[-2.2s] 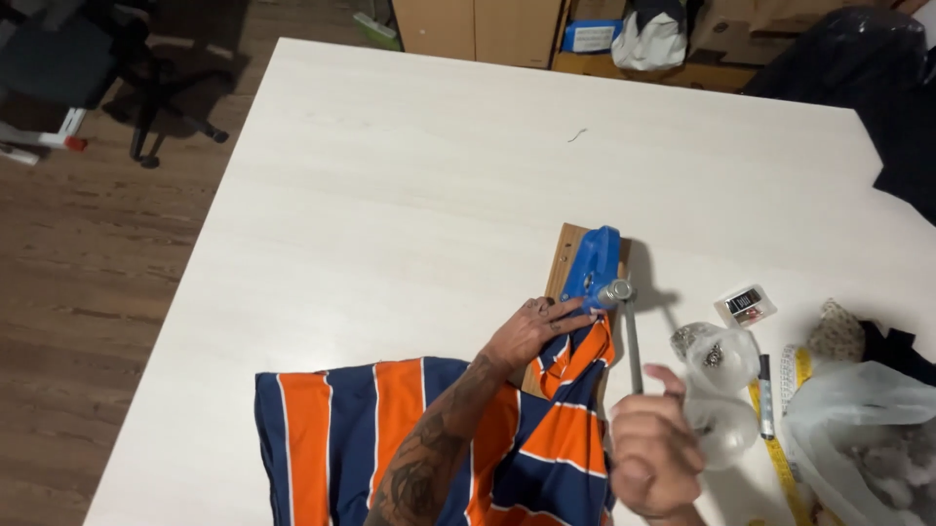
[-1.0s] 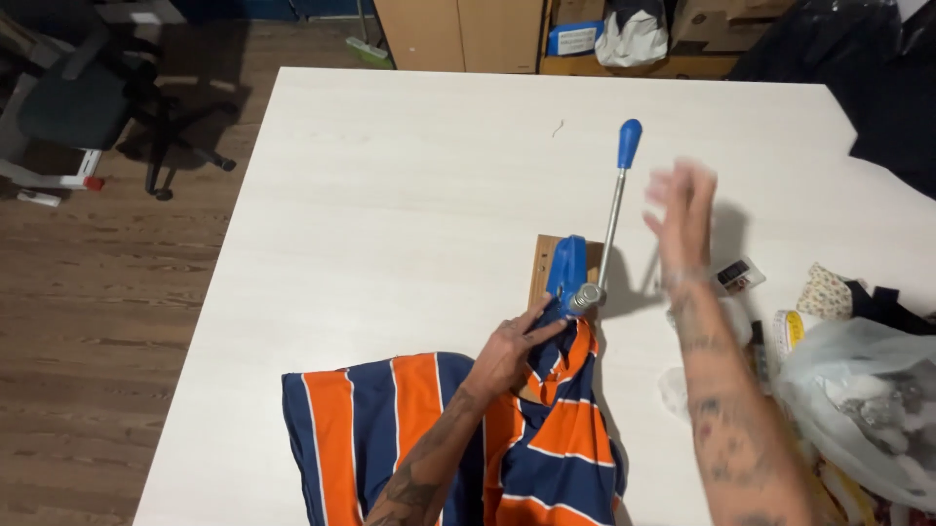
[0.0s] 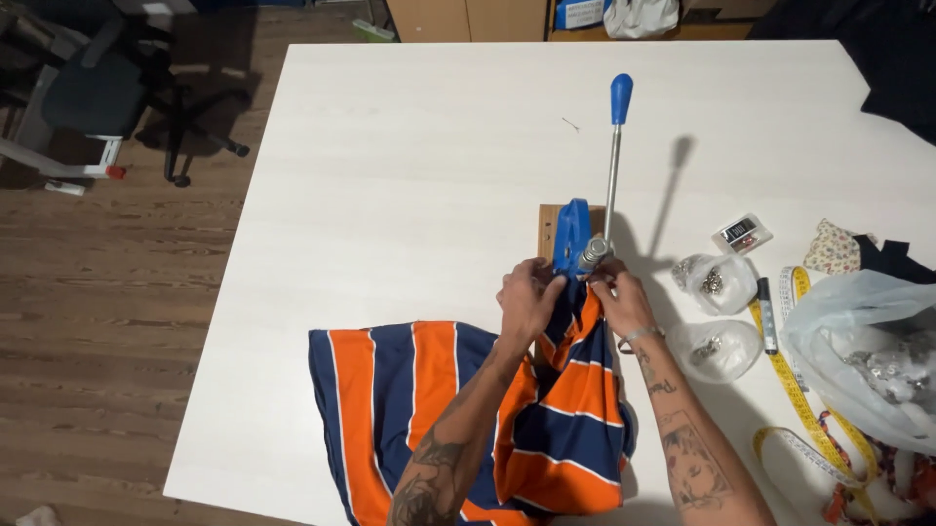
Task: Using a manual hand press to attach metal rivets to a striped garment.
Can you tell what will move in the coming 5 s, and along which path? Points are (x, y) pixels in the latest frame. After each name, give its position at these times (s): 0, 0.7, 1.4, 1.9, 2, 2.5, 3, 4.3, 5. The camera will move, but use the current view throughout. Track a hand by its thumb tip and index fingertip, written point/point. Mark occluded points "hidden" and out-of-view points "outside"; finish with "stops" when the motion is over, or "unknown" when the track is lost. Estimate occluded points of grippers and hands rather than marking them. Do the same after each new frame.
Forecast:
orange and navy striped garment: (475, 412) (478, 422) (469, 429) (467, 423) (471, 427) (463, 416) (465, 425) (475, 485) (464, 457)
small metal press die: hidden hidden (639, 291) (627, 300) (615, 298) hidden hidden hidden hidden
left hand: (564, 282)/(541, 264) (552, 275)/(550, 280) (557, 442)/(558, 441) (533, 477)/(538, 472) (535, 477)/(541, 473) (524, 474)/(535, 474) (534, 470)/(536, 464) (553, 457)/(543, 471) (539, 405)/(534, 427)
right hand: (590, 284)/(598, 273) (601, 276)/(599, 275) (641, 314)/(652, 303) (618, 304)/(632, 293) (601, 302)/(622, 286) (568, 293)/(585, 277) (572, 296)/(587, 292) (615, 457)/(610, 471) (599, 403)/(591, 414)

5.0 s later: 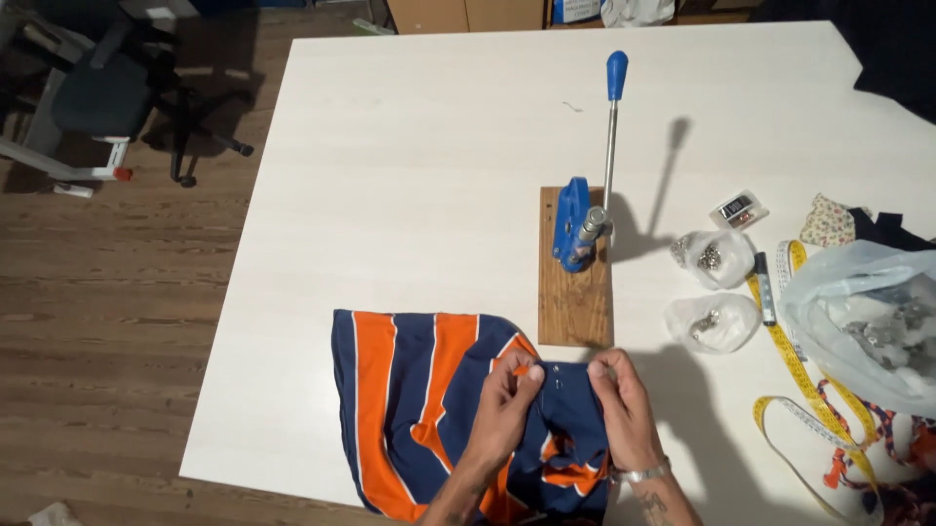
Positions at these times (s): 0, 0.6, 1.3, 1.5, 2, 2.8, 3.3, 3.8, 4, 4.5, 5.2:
orange and navy striped garment: (468, 412) (469, 411) (469, 403) (472, 396) (474, 404) (471, 399) (468, 400) (468, 400) (478, 402) (487, 391) (486, 389)
small metal rivet: hidden hidden hidden hidden (724, 254) (597, 268) (578, 258) hidden hidden hidden hidden
left hand: (539, 360)/(535, 381) (538, 369)/(529, 396) (527, 374)/(521, 397) (517, 377)/(512, 402) (532, 376)/(521, 402) (526, 377)/(511, 405) (521, 379)/(512, 406) (538, 375)/(526, 396) (551, 342)/(546, 362) (551, 287)/(554, 299) (559, 241)/(560, 251)
right hand: (597, 360)/(590, 372) (595, 360)/(590, 383) (713, 266)/(710, 258) (704, 265)/(703, 253) (720, 260)/(723, 249) (597, 273)/(605, 264) (576, 258)/(585, 253) (584, 306)/(576, 302) (576, 352)/(565, 343) (599, 283)/(592, 293) (607, 242)/(599, 240)

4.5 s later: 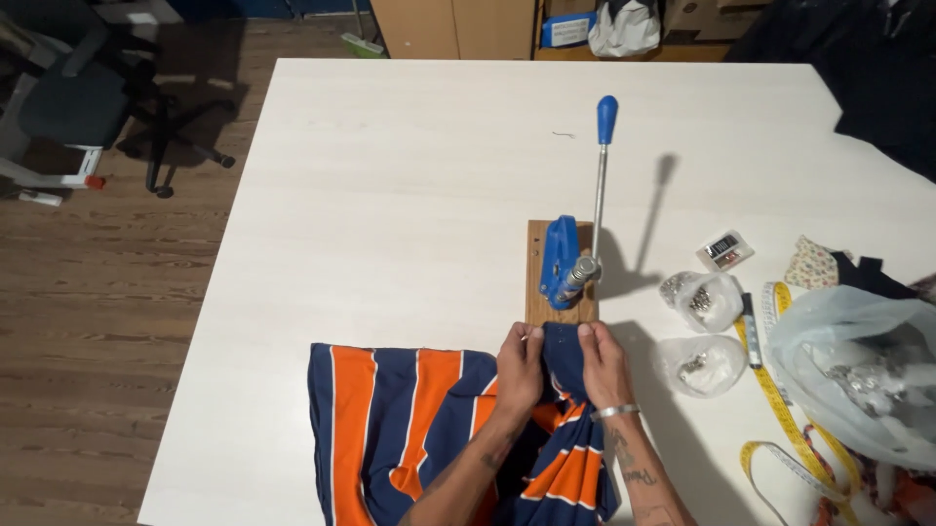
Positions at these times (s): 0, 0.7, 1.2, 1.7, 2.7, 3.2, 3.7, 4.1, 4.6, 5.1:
left hand: (535, 328)/(539, 339) (544, 280)/(545, 289) (548, 271)/(550, 278) (552, 272)/(553, 277) (553, 274)/(556, 279) (538, 290)/(535, 269) (569, 299)/(572, 283) (568, 300)/(572, 276) (578, 297)/(580, 283) (577, 296)/(577, 279)
right hand: (584, 324)/(577, 332) (592, 281)/(584, 277) (593, 287)/(589, 284) (599, 280)/(596, 277) (606, 280)/(600, 284) (594, 276)/(590, 282) (599, 277)/(596, 282) (600, 274)/(600, 276) stops

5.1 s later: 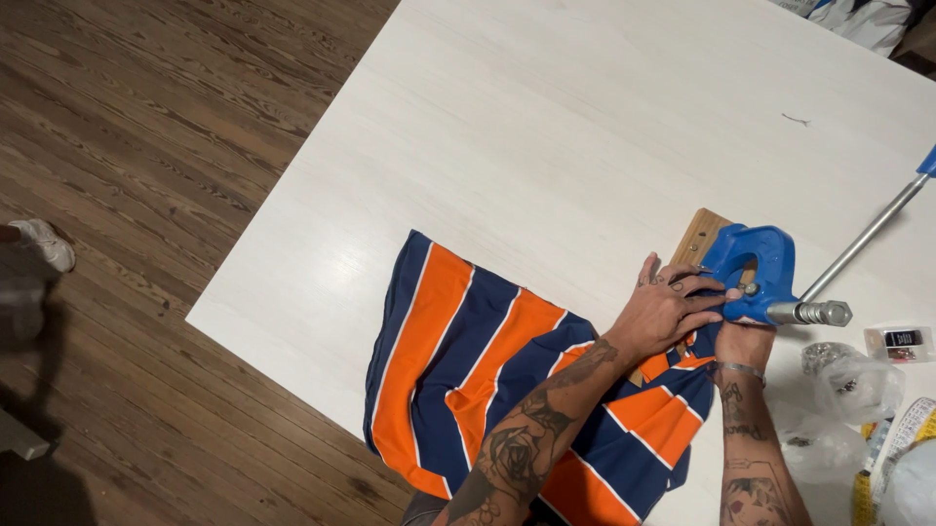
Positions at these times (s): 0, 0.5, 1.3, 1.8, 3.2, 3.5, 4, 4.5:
left hand: (722, 317)/(726, 298) (723, 318)/(730, 299) (712, 319)/(709, 304) (700, 318)/(697, 301) (704, 320)/(709, 302) stops
right hand: (735, 300)/(738, 297) (731, 302)/(737, 298) (757, 332)/(773, 327) (724, 298)/(722, 305) (703, 313)/(718, 313) stops

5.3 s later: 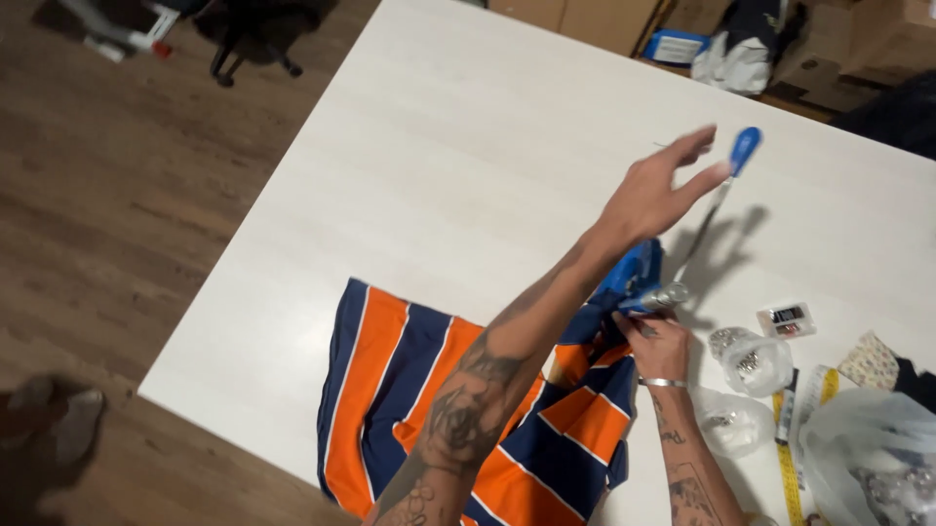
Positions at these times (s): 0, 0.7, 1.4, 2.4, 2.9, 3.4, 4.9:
orange and navy striped garment: (480, 409) (477, 405) (480, 404) (475, 416) (471, 411) (476, 411) (478, 435)
hand press lever with blue grip: (717, 203) (745, 271) (704, 333) (675, 383) (731, 291) (691, 213) (700, 211)
left hand: (724, 171)/(709, 131) (829, 214)/(838, 251) (772, 378)/(739, 407) (708, 497)/(690, 493) (810, 257)/(776, 307) (741, 142)/(735, 126) (585, 405)/(570, 364)
right hand: (616, 315)/(628, 319) (601, 313)/(614, 325) (622, 355)/(604, 326) (608, 320)/(621, 308) (595, 313)/(614, 308) (596, 316)/(612, 316) (615, 375)/(617, 366)

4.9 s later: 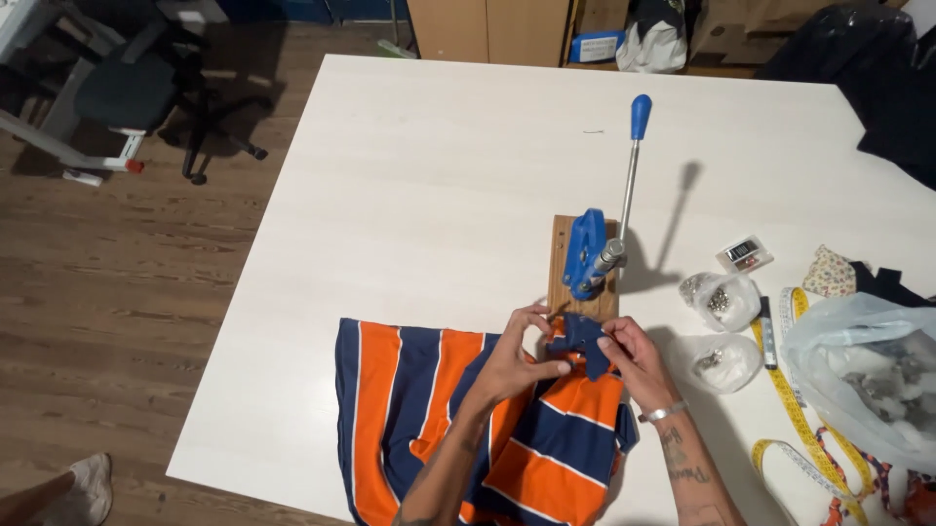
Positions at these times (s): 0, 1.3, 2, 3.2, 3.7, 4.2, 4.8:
orange and navy striped garment: (486, 419) (486, 422) (480, 419) (486, 404) (485, 403) (492, 416) (559, 512)
left hand: (571, 364)/(550, 332) (574, 337)/(575, 353) (559, 341)/(560, 357) (546, 346)/(534, 369) (549, 349)/(538, 372) (569, 357)/(565, 374) (592, 461)/(575, 484)
right hand: (596, 335)/(598, 326) (582, 354)/(585, 355) (619, 301)/(619, 303) (614, 265)/(614, 272) (610, 272)/(619, 263) (607, 369)/(578, 356) (751, 473)/(720, 423)

